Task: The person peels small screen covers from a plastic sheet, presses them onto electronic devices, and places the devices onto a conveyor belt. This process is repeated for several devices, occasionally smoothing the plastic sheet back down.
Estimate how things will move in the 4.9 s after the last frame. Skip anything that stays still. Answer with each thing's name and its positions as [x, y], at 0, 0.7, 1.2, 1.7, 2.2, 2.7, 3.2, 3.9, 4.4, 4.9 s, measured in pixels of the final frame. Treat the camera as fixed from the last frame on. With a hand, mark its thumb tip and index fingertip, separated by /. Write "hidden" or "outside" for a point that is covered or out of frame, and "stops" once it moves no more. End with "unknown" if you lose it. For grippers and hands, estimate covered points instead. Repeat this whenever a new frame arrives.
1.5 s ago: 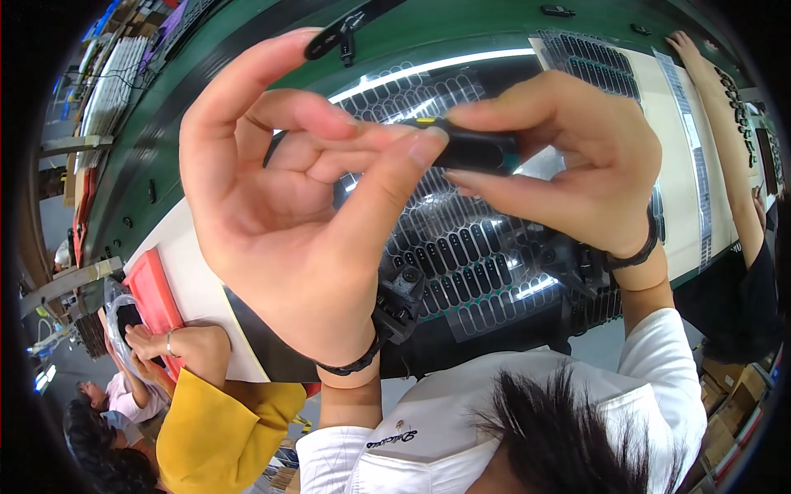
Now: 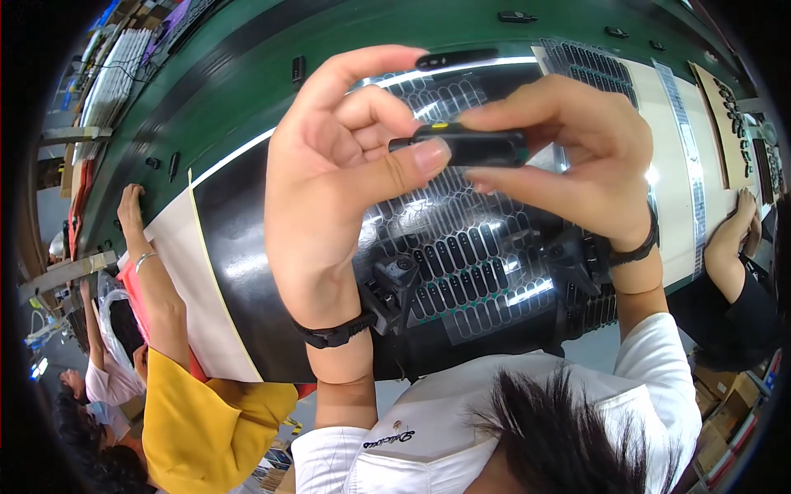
black electronic device: [457, 141] [294, 64] stops
black electronic device: [517, 17] [461, 41] [431, 58] [431, 105] [436, 119] [369, 115] [389, 232] stops
black oval screen cover: [457, 58] [348, 64] [418, 120] [458, 122] [466, 132] hidden hidden hidden hidden hidden
clear plastic sheet of screen covers: [447, 241] [447, 241] [447, 241] [447, 241] [447, 241] [447, 241] [447, 241] [447, 241] [445, 287] [464, 266]
left hand: [442, 142]/[400, 47] [345, 96]/[329, 78] [363, 108]/[358, 122] [405, 113]/[395, 132] [406, 117]/[396, 137] [400, 113]/[388, 109] [389, 212]/[368, 216] [421, 271]/[377, 271] [404, 252]/[371, 248] [422, 266]/[413, 262]
right hand: [487, 168]/[476, 113] [475, 17]/outside [443, 78]/[428, 43] [462, 148]/[446, 84] [466, 151]/[451, 94] [444, 113]/[419, 90] [475, 50]/[474, 21] [505, 188]/[504, 138] [467, 230]/[450, 217] [494, 246]/[487, 237]

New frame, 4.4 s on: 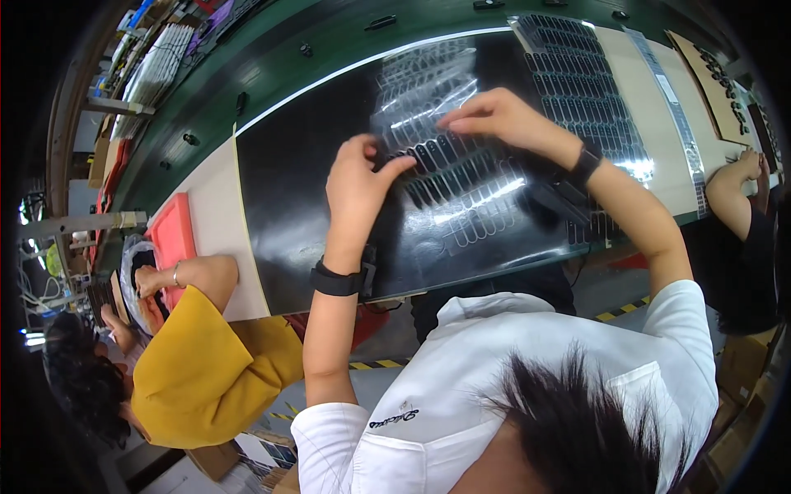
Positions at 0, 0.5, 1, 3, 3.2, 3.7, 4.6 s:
black electronic device: [488, 4] [488, 4] [488, 4] [488, 4] [488, 4] [488, 4] [340, 17]
clear plastic sheet of screen covers: [430, 133] [449, 142] [437, 141] [462, 172] [467, 176] [472, 186] [472, 186]
left hand: [409, 162]/[383, 163] [428, 185]/[420, 185] [415, 181]/[400, 195] [420, 176]/[414, 159] [441, 197]/[441, 183] [454, 205]/[453, 197] [316, 53]/[294, 28]
right hand: [456, 130]/[444, 126] [487, 161]/[481, 156] [473, 166]/[480, 138] [509, 140]/[510, 160] [509, 148]/[516, 156] [448, 159]/[434, 125] [350, 34]/[352, 23]

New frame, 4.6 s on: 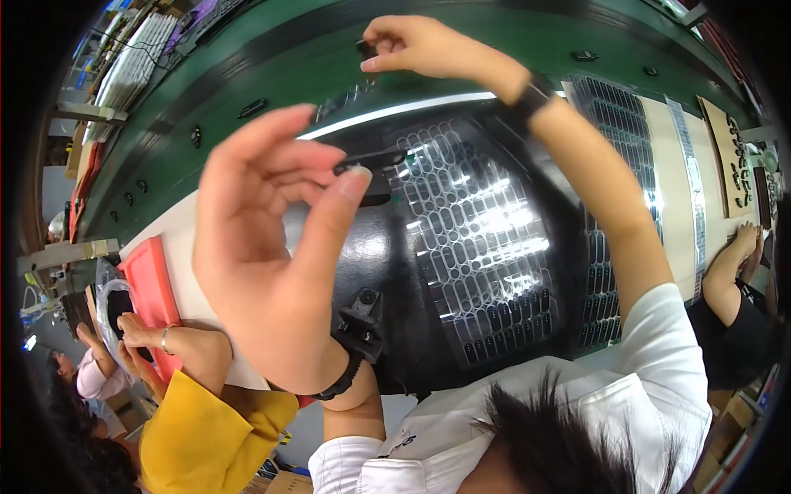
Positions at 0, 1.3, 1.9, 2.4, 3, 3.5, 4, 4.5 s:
black electronic device: [367, 52] [449, 146] [381, 63] [209, 129] stops
black electronic device: [607, 147] [607, 147] [451, 59] [388, 42] [424, 144] [427, 150] [433, 149] [406, 142]
black oval screen cover: [368, 191] [463, 155] hidden hidden hidden hidden hidden hidden
black oval screen cover: [371, 162] hidden hidden [333, 155] [432, 150] [438, 160] [440, 155] hidden
black oval screen cover: [340, 103] [395, 58] [294, 67] [303, 48] [288, 48] [300, 47] hidden hidden
left hand: [347, 171]/[304, 103] [408, 146]/[354, 65] [339, 150]/[300, 80] [344, 154]/[284, 70] [378, 153]/[275, 57] [393, 153]/[286, 56] [392, 142]/[310, 49] [386, 144]/[353, 100]
right hand: [371, 70]/[374, 51] [459, 173]/[440, 126] [398, 61]/[388, 56] [388, 59]/[391, 44] [433, 169]/[409, 117] [431, 177]/[413, 124] [436, 172]/[414, 124] [429, 133]/[406, 120]

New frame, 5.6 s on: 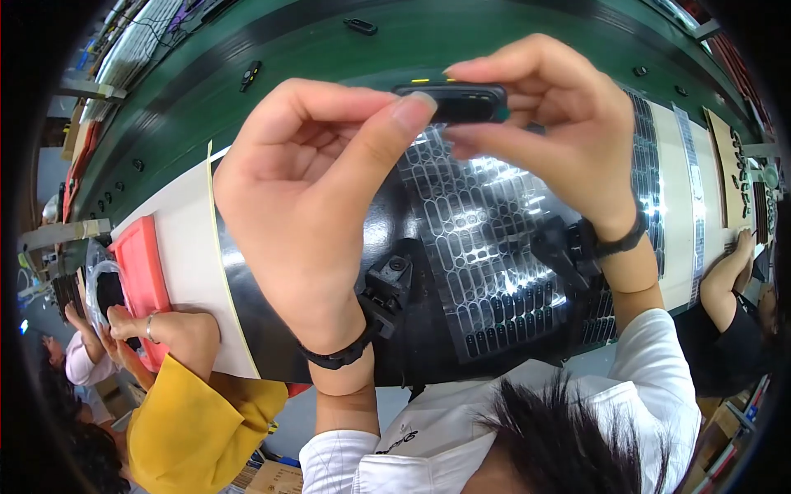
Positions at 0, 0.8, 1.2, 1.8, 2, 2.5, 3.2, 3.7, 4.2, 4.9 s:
black electronic device: [447, 99] [472, 114] [467, 110] [441, 25] stops
black electronic device: [646, 64] [646, 64] [646, 64] [498, 38] [482, 40] [439, 75] [508, 153] [580, 199] [575, 198] [574, 193]
black oval screen cover: [452, 110] [476, 125] [470, 116] hidden hidden hidden hidden hidden hidden hidden
black oval screen cover: hidden hidden hidden hidden hidden hidden hidden [542, 248] [528, 262] [511, 265]
black oval screen cover: hidden hidden hidden hidden hidden hidden hidden [538, 130] [540, 130] [535, 113]
left hand: [406, 107]/[383, 90] [430, 115]/[403, 107] [439, 109]/[432, 104] [441, 134]/[435, 122] [492, 201]/[490, 185] [497, 296]/[499, 290] [543, 246]/[550, 188] [523, 196]/[477, 98] [528, 188]/[484, 101] [521, 182]/[483, 88]
right hand: [465, 135]/[456, 70] [482, 157]/[481, 88] [470, 137]/[454, 87] [494, 31]/[503, 19] [489, 46]/[493, 32] [446, 102]/[455, 95] [498, 177]/[487, 142] [542, 218]/[549, 166] [539, 215]/[543, 161] [538, 210]/[540, 159]

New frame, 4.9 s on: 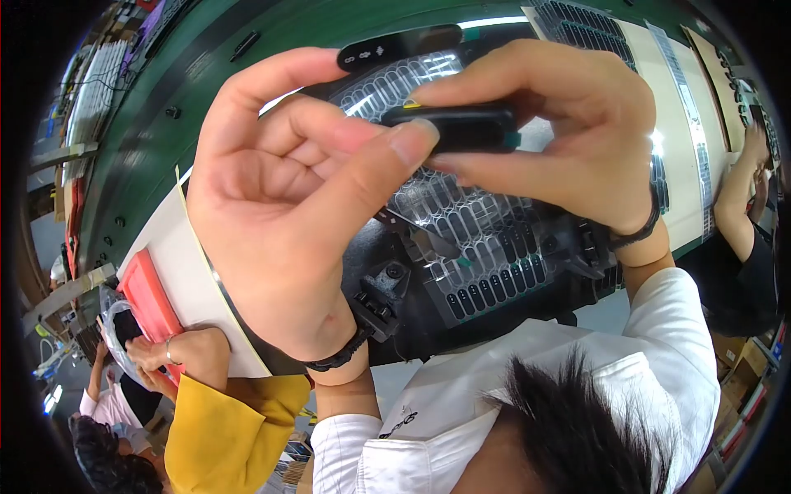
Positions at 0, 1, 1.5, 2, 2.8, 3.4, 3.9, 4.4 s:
black electronic device: [447, 125] [408, 62] [180, 133] stops
black electronic device: outside outside outside [353, 76] [379, 109] [229, 82] stops
black electronic device: outside outside outside outside outside outside outside [362, 61]
black oval screen cover: [418, 232] [359, 137] [339, 107] [365, 104] [387, 117] hidden hidden hidden
black oval screen cover: [399, 47] [319, 16] [292, 9] [193, 27] [307, 14] [303, 46] [300, 73] [336, 75]
left hand: [402, 132]/[335, 46] [375, 113]/[324, 48] [346, 116]/[279, 37] [302, 135]/[195, 54] [345, 113]/[268, 31] [271, 79]/[249, 62] [299, 85]/[284, 81] [275, 100]/[272, 123]
right hand: [464, 157]/[436, 96] [425, 44]/[401, 45] outside [382, 96]/[365, 46] [420, 139]/[388, 78] [390, 14]/outside outside [389, 93]/[358, 26]

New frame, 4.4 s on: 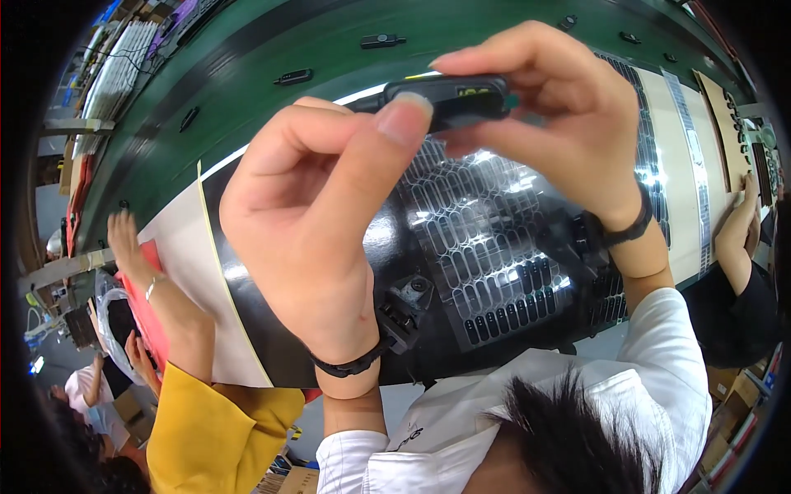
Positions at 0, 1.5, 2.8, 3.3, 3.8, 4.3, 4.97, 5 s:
black electronic device: [442, 95] [471, 127] [427, 29] stops
black electronic device: [567, 22] [567, 22] [478, 20] [483, 172] [482, 136] [529, 141] [533, 151] [533, 151]
black oval screen cover: [452, 111] [481, 138] hidden hidden hidden hidden hidden hidden
left hand: [388, 117]/[383, 139] [418, 124]/[405, 153] [471, 157]/[467, 148] [531, 257]/[530, 242] [570, 256]/[581, 214] [470, 144]/[387, 49] [486, 136]/[407, 47] [486, 137]/[406, 47]
right hand: [465, 130]/[448, 63] [490, 162]/[481, 91] [484, 23]/[481, 8] [474, 182]/[467, 178] [479, 160]/[464, 147] [524, 178]/[509, 107] [527, 182]/[514, 120] [527, 183]/[514, 121]

